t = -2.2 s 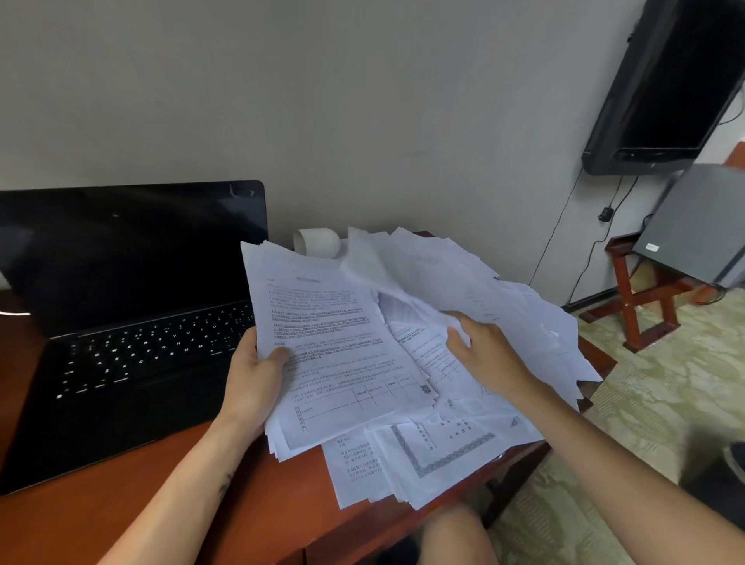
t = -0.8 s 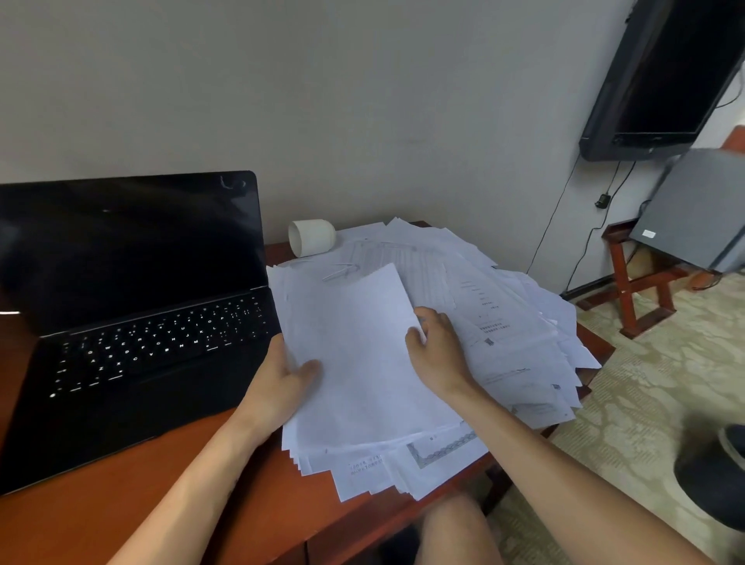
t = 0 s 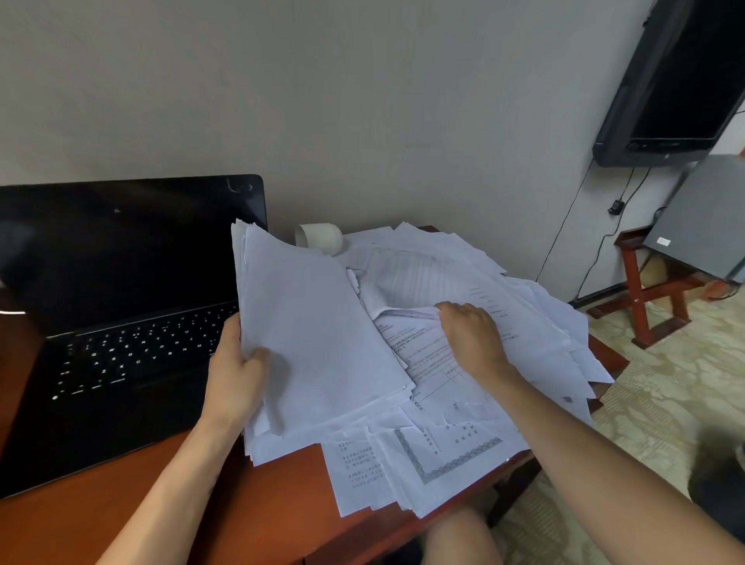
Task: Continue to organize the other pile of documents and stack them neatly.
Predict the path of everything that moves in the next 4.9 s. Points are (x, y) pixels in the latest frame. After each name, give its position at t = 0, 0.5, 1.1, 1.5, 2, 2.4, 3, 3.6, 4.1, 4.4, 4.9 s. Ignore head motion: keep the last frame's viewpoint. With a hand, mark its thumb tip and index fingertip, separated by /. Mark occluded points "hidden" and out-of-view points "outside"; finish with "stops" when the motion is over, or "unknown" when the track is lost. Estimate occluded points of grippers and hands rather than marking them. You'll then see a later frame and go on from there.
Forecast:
thick stack of white documents: (314, 344) (331, 353) (336, 365) (337, 366) (312, 346) (312, 344) (277, 373) (258, 406) (261, 405) stops
blank white sheet: (320, 338) (335, 347) hidden hidden hidden hidden hidden hidden hidden hidden hidden
sheet printed with a table: (413, 283) (397, 270) (362, 357) (348, 357) (320, 337) (321, 335) (283, 368) (263, 411) (266, 415) stops
table sheet with a dark header strip: hidden hidden (408, 285) (408, 285) (408, 285) (405, 288) (403, 301) (418, 369) (426, 395) (424, 395) (451, 431)
left hand: (260, 353)/(259, 310) (282, 359)/(278, 327) (305, 363)/(287, 337) (302, 356)/(296, 339) (264, 349)/(255, 311) (263, 347)/(252, 311) (230, 384)/(212, 348) (199, 417)/(176, 382) (202, 418)/(181, 384) stops
right hand: (457, 332)/(445, 324) (454, 334)/(433, 325) (455, 378)/(425, 348) (414, 355)/(402, 337) (411, 328)/(421, 298) (440, 319)/(432, 304) (427, 317)/(433, 309) (465, 376)/(442, 344) (410, 410)/(406, 365) (418, 392)/(410, 375) (418, 446)/(410, 393)

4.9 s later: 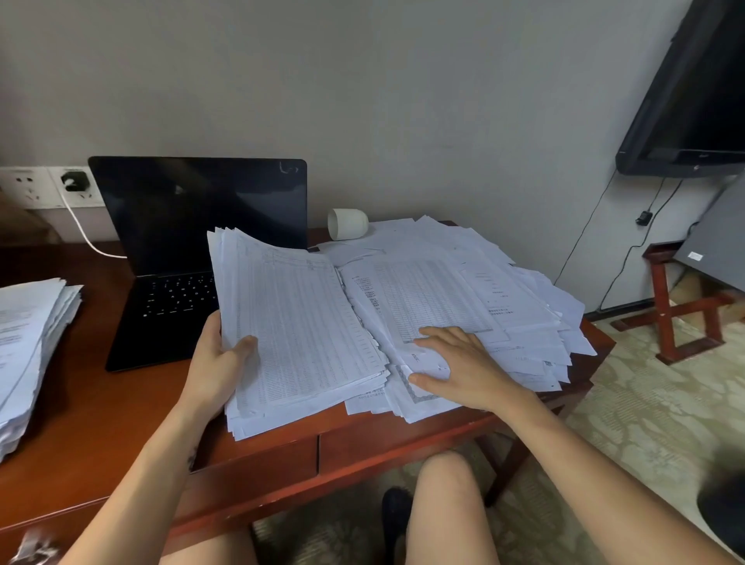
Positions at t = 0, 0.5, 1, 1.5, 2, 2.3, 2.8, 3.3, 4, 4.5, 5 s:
thick stack of white documents: (296, 333) (296, 334) (300, 348) (285, 355) (301, 352) (308, 349) (269, 332) (269, 334) (270, 333) (269, 330) (271, 316)
table sheet with a dark header strip: (419, 303) (425, 311) (393, 307) (335, 342) (302, 337) (294, 324) (269, 309) (269, 308) (270, 307) (264, 311) (260, 301)
few blank white sheets: hidden hidden hidden (409, 297) (409, 297) (409, 297) (409, 297) (380, 266) (380, 244) (388, 270) (374, 242)
left hand: (252, 335)/(241, 309) (253, 336)/(241, 311) (254, 346)/(246, 323) (268, 341)/(250, 325) (266, 332)/(252, 318) (267, 349)/(252, 320) (222, 337)/(204, 306) (221, 341)/(203, 309) (222, 340)/(204, 309) (223, 340)/(204, 309) (231, 326)/(212, 293)
right hand: (413, 376)/(412, 340) (427, 355)/(430, 360) (405, 323)/(406, 332) (376, 335)/(372, 331) (361, 339)/(376, 308) (362, 325)/(364, 293) (386, 308)/(371, 274) (376, 289)/(371, 269) (387, 282)/(378, 273) (400, 314)/(392, 301) (435, 258)/(431, 245)

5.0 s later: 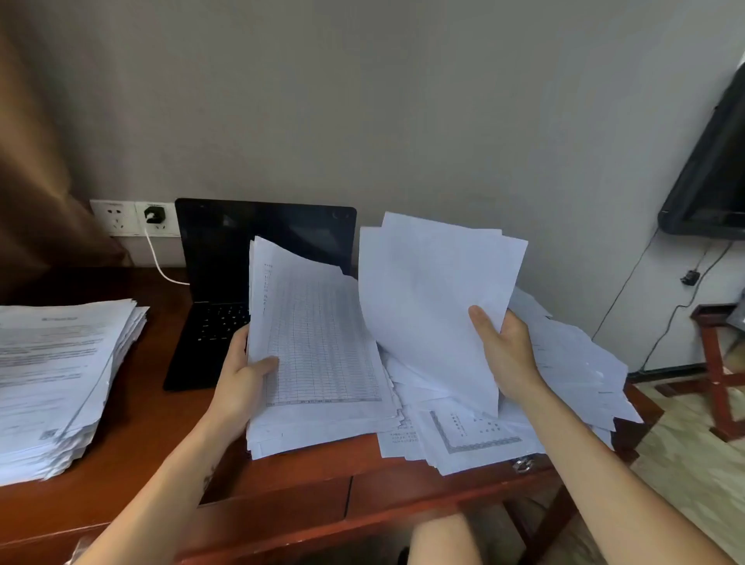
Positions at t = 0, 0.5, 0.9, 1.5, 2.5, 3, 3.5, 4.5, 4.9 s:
thick stack of white documents: (314, 352) (328, 375) (345, 375) (311, 358) (312, 360) (315, 359) (319, 367) (322, 382) (318, 374)
few blank white sheets: (436, 301) (383, 365) (349, 347) (326, 332) (326, 345) (324, 344) (328, 352) hidden hidden
sheet with a round stamp: (420, 306) (420, 306) (420, 306) (420, 319) (434, 333) (434, 327) (427, 314) (315, 376) (315, 374)
left hand: (278, 358)/(265, 325) (297, 374)/(289, 342) (304, 352)/(293, 336) (270, 358)/(256, 323) (272, 360)/(257, 326) (271, 360)/(256, 326) (276, 364)/(262, 333) (292, 368)/(275, 350) (280, 375)/(264, 340)
right hand: (476, 309)/(472, 296) (429, 365)/(423, 333) (408, 360)/(400, 314) (416, 348)/(416, 324) (416, 387)/(419, 345) (435, 376)/(434, 358) (449, 341)/(442, 345) (371, 373)/(391, 347) (363, 378)/(372, 351)

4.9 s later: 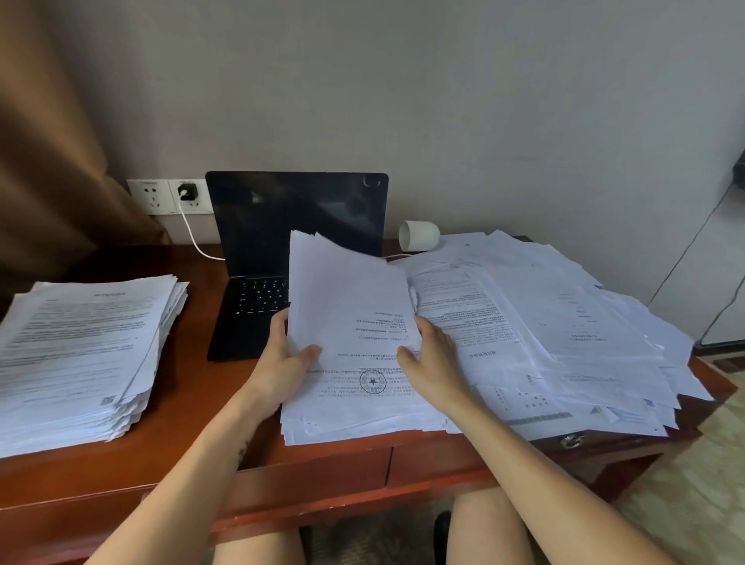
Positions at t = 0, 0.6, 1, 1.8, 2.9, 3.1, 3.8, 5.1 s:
thick stack of white documents: (355, 346) (310, 258) (310, 276) (312, 256) (307, 266) (308, 286) (300, 273) (98, 347)
sheet with a round stamp: (359, 344) (312, 268) (312, 286) (310, 263) (305, 274) (306, 293) (298, 279) (91, 344)
left hand: (318, 347)/(300, 312) (255, 305)/(237, 268) (259, 306)/(222, 285) (244, 244)/(223, 228) (246, 277)/(218, 261) (252, 294)/(229, 280) (234, 329)/(229, 305) outside
right hand: (400, 350)/(409, 324) (370, 299)/(372, 273) (369, 298)/(376, 278) (368, 281)/(374, 254) (354, 290)/(361, 268) (346, 302)/(358, 278) (351, 316)/(354, 299) (102, 344)/(111, 323)

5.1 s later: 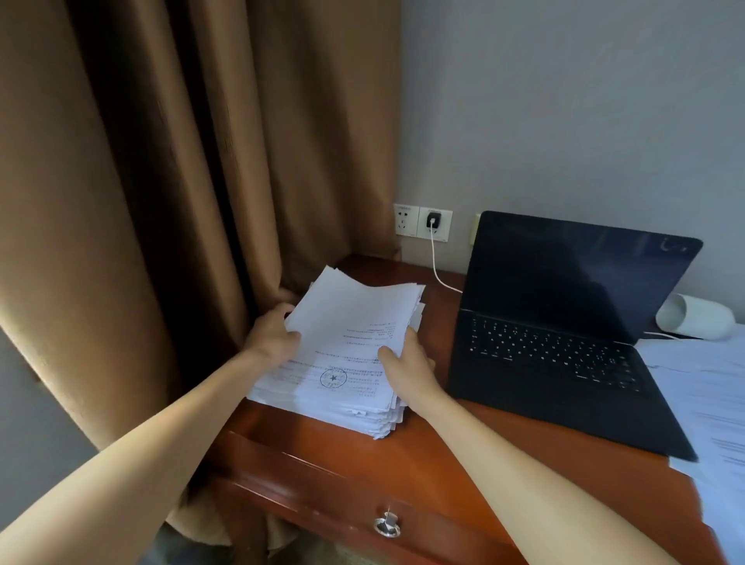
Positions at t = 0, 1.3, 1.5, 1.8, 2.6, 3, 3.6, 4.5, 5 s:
left hand: (292, 334)/(297, 312) (276, 359)/(272, 352) (289, 373)/(290, 354) (370, 411)/(369, 385) (725, 513)/(726, 474) outside outside outside outside
right hand: (381, 348)/(382, 329) (380, 381)/(386, 355) (393, 394)/(397, 362) (453, 448)/(451, 400) outside outside outside outside outside

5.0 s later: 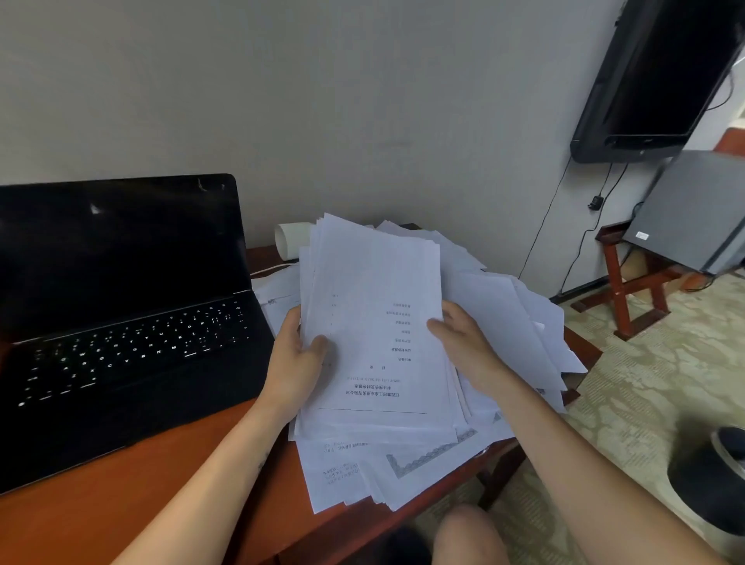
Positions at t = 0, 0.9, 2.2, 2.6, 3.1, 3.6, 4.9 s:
bundle of documents with a cover page: (378, 326) (404, 252) (302, 325) (301, 327) (298, 336) (293, 331) (296, 337)
sheets with dense printed text: hidden hidden (389, 318) (402, 316) (413, 321) (468, 250) (304, 319)
left hand: (321, 339)/(322, 305) (354, 263)/(341, 227) (249, 340)/(254, 343) (249, 339)/(254, 338) (248, 341)/(253, 337) (246, 341)/(249, 342) (248, 339)/(248, 314)
right hand: (431, 325)/(422, 309) (462, 263)/(462, 251) (374, 355)/(410, 326) (412, 315)/(425, 305) (451, 333)/(453, 326) (501, 300)/(504, 279) (399, 297)/(424, 300)

